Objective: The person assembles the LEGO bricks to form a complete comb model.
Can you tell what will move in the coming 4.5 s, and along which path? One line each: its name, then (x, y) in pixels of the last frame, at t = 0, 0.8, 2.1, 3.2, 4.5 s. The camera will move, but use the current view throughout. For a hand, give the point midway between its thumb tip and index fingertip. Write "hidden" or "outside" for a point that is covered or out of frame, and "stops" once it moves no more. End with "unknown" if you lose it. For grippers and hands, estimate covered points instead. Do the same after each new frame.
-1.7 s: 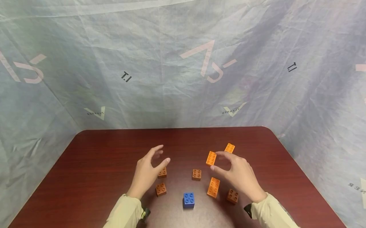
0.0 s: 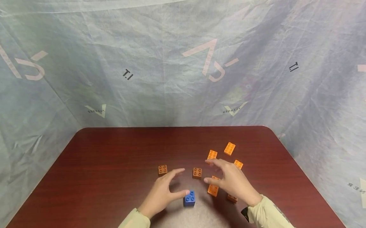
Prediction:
left hand: (188, 180) (192, 193) (192, 198) stops
right hand: (205, 172) (203, 184) (210, 177) (218, 176) (227, 182)

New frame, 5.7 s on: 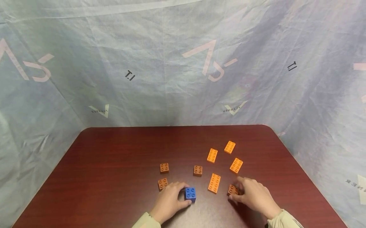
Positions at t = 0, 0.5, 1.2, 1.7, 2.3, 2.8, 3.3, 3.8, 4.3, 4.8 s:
brown 2x2 brick: (233, 190) (233, 190) (233, 191) (233, 184) (224, 177) (214, 178) (203, 181) (197, 185) (192, 188) (191, 190)
right hand: (231, 193) (232, 192) (232, 194) (232, 188) (223, 181) (212, 181) (202, 184) (195, 187) (191, 191) (190, 193)

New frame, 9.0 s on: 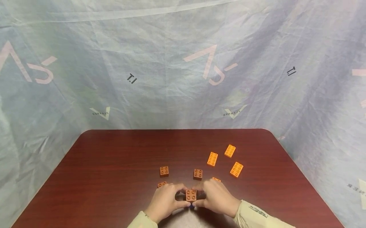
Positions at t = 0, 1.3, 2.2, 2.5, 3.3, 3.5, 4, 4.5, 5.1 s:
right hand: (192, 198) (192, 199) (191, 199) (198, 192) (217, 185) (216, 186) (215, 185) (215, 187) (213, 187)

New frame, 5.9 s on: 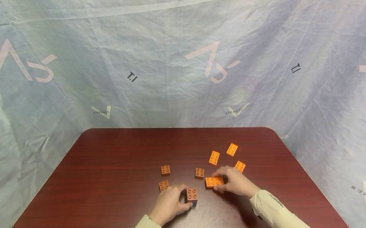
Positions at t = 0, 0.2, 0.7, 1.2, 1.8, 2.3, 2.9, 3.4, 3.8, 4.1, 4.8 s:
orange 2x4 brick: (214, 182) (215, 181) (211, 181) (203, 187) (199, 192) stops
right hand: (213, 184) (213, 183) (209, 183) (199, 189) (194, 193) stops

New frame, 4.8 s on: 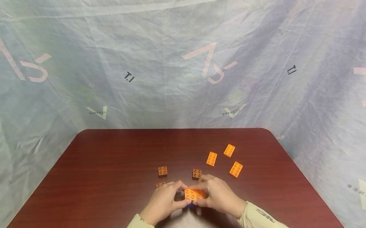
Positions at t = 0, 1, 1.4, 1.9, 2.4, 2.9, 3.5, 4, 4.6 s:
right hand: (191, 197) (191, 197) (191, 197) (190, 196) (197, 175) (199, 172) (196, 177) (198, 178) (196, 176)

